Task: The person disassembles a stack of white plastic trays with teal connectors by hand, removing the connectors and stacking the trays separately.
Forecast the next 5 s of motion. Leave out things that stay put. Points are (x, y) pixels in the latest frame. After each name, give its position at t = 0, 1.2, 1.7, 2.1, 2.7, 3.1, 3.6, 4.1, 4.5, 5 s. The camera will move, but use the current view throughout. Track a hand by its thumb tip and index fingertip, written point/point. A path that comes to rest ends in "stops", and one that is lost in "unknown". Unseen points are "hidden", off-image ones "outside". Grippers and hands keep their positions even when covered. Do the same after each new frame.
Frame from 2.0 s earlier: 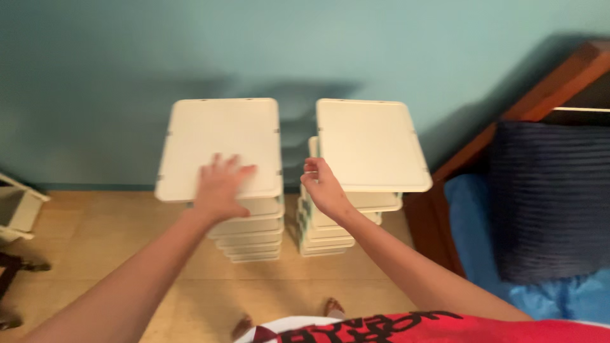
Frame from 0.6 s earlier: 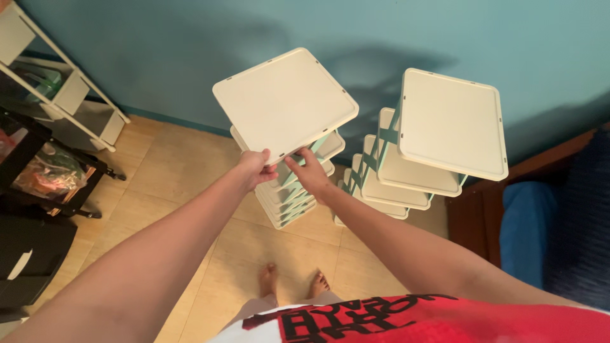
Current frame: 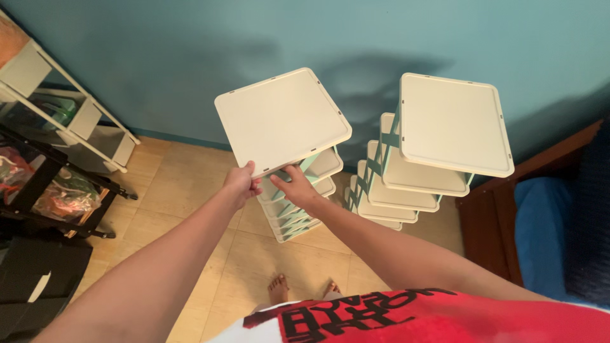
white square plastic tray: (282, 120) (275, 114) (278, 118) (269, 129) (264, 129) (255, 147) (244, 133) (244, 131) (231, 127) (226, 143)
white tiered rack with teal connectors: (294, 195) (287, 196) (287, 197) (286, 209) (282, 213) (273, 217) (268, 210) (269, 211) (263, 207) (262, 221)
left hand: (252, 162)/(257, 172) (240, 150)/(244, 157) (252, 168)/(248, 139) (281, 173)/(296, 143) (255, 166)/(276, 150) (237, 194)/(252, 176) (206, 176)/(169, 173) (218, 169)/(216, 166) (214, 151)/(212, 149) (186, 161)/(191, 163)
right hand: (272, 177)/(277, 170) (299, 180)/(297, 169) (293, 164)/(297, 159) (288, 179)/(287, 177) (284, 194)/(283, 192) (321, 169)/(326, 184) (283, 156)/(285, 160) (277, 155)/(276, 161) (298, 155)/(309, 133) (274, 179)/(274, 171)

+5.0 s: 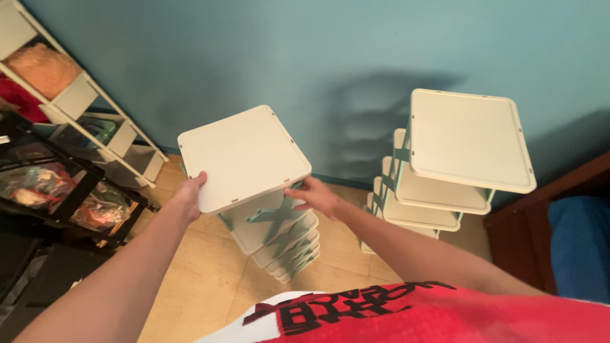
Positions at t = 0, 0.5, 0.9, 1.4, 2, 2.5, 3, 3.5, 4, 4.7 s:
white square plastic tray: (244, 157) (263, 160) (263, 160) (260, 166) (294, 155) (290, 143) (283, 150) (279, 152) (295, 150) (276, 149)
white tiered rack with teal connectors: (274, 232) (276, 240) (278, 241) (279, 246) (294, 232) (296, 217) (296, 226) (293, 226) (292, 228) (288, 229)
teal X-shaped connector: hidden hidden hidden hidden (325, 202) (321, 198) (320, 199) (312, 201) (314, 210) (291, 210)
left hand: (207, 173)/(212, 175) (224, 155)/(220, 159) (183, 179)/(209, 178) (260, 201)/(256, 197) (265, 174)/(268, 175) (260, 153)/(262, 146) (273, 180)/(243, 168) (257, 173)/(237, 168) (263, 171)/(246, 171) (264, 190)/(256, 189)
right hand: (287, 191)/(288, 184) (313, 219)/(306, 213) (312, 188)/(319, 174) (308, 198)/(316, 172) (313, 210)/(326, 187) (314, 187)/(324, 179) (310, 195)/(319, 187) (306, 196)/(306, 188) (310, 203)/(312, 195) (285, 198)/(288, 191)

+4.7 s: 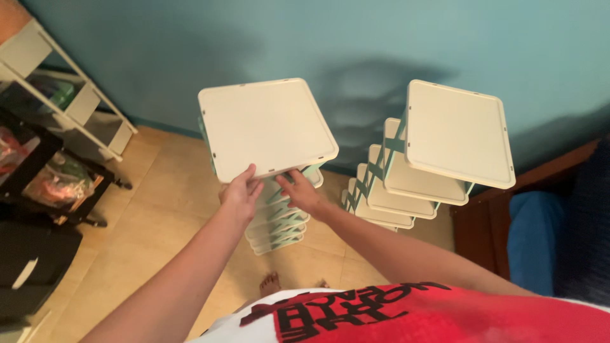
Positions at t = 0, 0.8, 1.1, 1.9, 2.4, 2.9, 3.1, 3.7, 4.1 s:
white square plastic tray: (267, 128) (267, 131) (276, 133) (275, 144) (272, 117) (265, 106) (262, 114) (261, 129) (255, 131)
white tiered rack with teal connectors: (276, 210) (268, 211) (268, 216) (273, 240) (269, 220) (265, 205) (270, 213) (286, 225) (283, 229)
teal X-shaped connector: (281, 191) (273, 191) (277, 195) (281, 202) (280, 173) (273, 166) (277, 169) (284, 179) (279, 185)
left hand: (253, 169)/(244, 168) (249, 175)/(271, 154) (247, 181)/(261, 154) (248, 183)/(259, 169) (242, 149)/(257, 136) (269, 146)/(284, 122) (273, 141)/(289, 125) (277, 152)/(291, 136) (285, 153)/(307, 134)
right hand: (276, 178)/(278, 171) (264, 181)/(269, 175) (262, 198)/(278, 175) (286, 201)/(288, 186) (296, 168)/(298, 161) (292, 149)/(292, 147) (296, 147)/(296, 143) (302, 148)/(296, 147) (288, 157)/(291, 156)

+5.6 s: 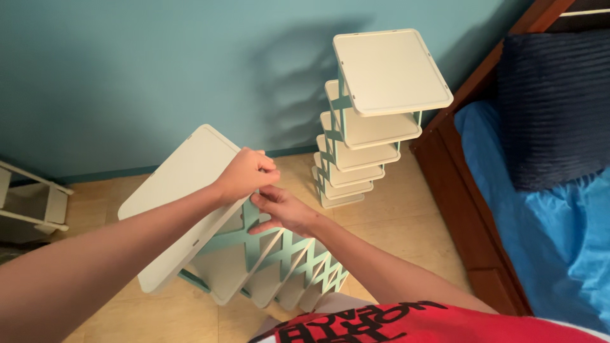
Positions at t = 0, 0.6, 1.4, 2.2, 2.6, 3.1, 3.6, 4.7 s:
white square plastic tray: (186, 200) (184, 248) (198, 279) (214, 271) (211, 209) (219, 210) (220, 202) (268, 145)
white tiered rack with teal connectors: (267, 259) (279, 268) (302, 275) (304, 256) (292, 245) (296, 235) (302, 233) (293, 239)
teal X-shaped connector: (251, 233) (260, 246) (291, 259) (287, 241) (281, 211) (283, 204) (289, 201) (302, 195)
left hand: (275, 174)/(260, 176) (269, 181)/(257, 188) (260, 175)/(244, 190) (253, 163)/(244, 177) (285, 149)/(274, 153) (277, 140)/(271, 142) (289, 135)/(274, 129) (286, 213)/(257, 183)
right hand: (253, 197)/(243, 196) (260, 206)/(249, 205) (264, 190)/(248, 198) (264, 176)/(255, 181) (281, 147)/(268, 160) (277, 140)/(267, 160) (285, 135)/(275, 152) (348, 159)/(331, 157)

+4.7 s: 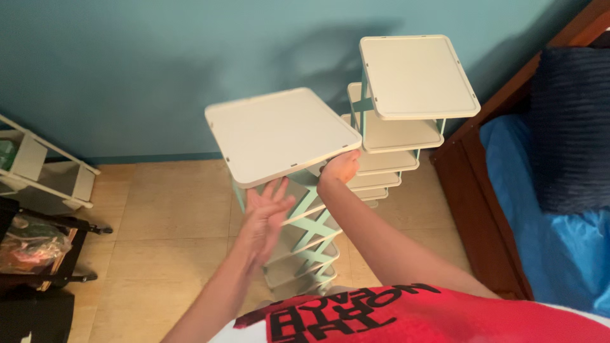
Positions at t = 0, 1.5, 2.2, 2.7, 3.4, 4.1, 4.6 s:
white square plastic tray: (279, 133) (218, 152) (199, 166) (217, 163) (217, 110) (413, 32) (445, 46)
white tiered rack with teal connectors: (297, 229) (245, 257) (237, 259) (246, 253) (250, 237) (243, 230) (217, 224)
teal X-shaped connector: (310, 186) (239, 218) (230, 223) (237, 226) (235, 222) (187, 256) (199, 270)
left hand: (290, 198)/(264, 167) (220, 169)/(209, 161) (265, 198)/(247, 188) (272, 202)/(272, 196) (267, 195)/(269, 203) (179, 240)/(195, 273) (244, 262)/(223, 265)
right hand: (359, 153)/(342, 150) (264, 201)/(258, 163) (257, 207)/(247, 174) (305, 199)/(272, 178) (308, 140)/(281, 113) (438, 82)/(441, 67) (470, 102)/(454, 66)

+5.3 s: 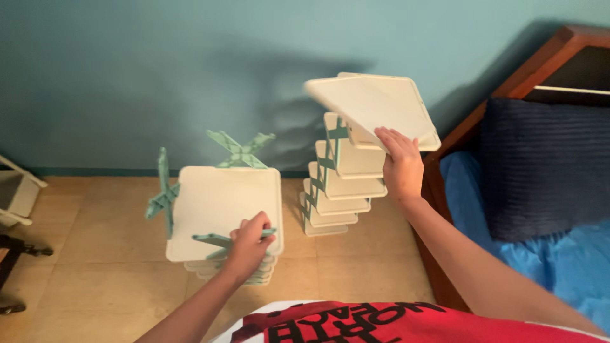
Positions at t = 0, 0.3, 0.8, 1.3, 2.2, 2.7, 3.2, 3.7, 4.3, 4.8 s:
white square plastic tray: (376, 110) (291, 134) (229, 189) (225, 196) (390, 114) (382, 112) stops
white tiered rack with teal connectors: (227, 221) (226, 234) (226, 234) (226, 234) (244, 214) (241, 212) (234, 209) (224, 210) (229, 223) (229, 219)
teal X-shaped connector: (232, 242) (235, 248) hidden hidden (246, 232) (243, 230) (234, 219) (222, 225) (226, 250) (232, 247)
left hand: (272, 235)/(266, 230) (219, 211)/(246, 188) (161, 222)/(168, 208) (158, 168)/(169, 159) (221, 253)/(219, 233) (232, 242)/(220, 234) (215, 208)/(212, 208) (211, 214)/(211, 215) (186, 284)/(208, 253) (183, 282)/(210, 253)
right hand: (389, 153)/(376, 132) (361, 190)/(341, 181) (297, 252)/(298, 187) (311, 192)/(302, 185) (425, 130)/(422, 132) (416, 140)/(414, 145) (299, 231)/(296, 199) (231, 225)/(224, 212) (230, 260)/(236, 253) (236, 253)/(239, 252)

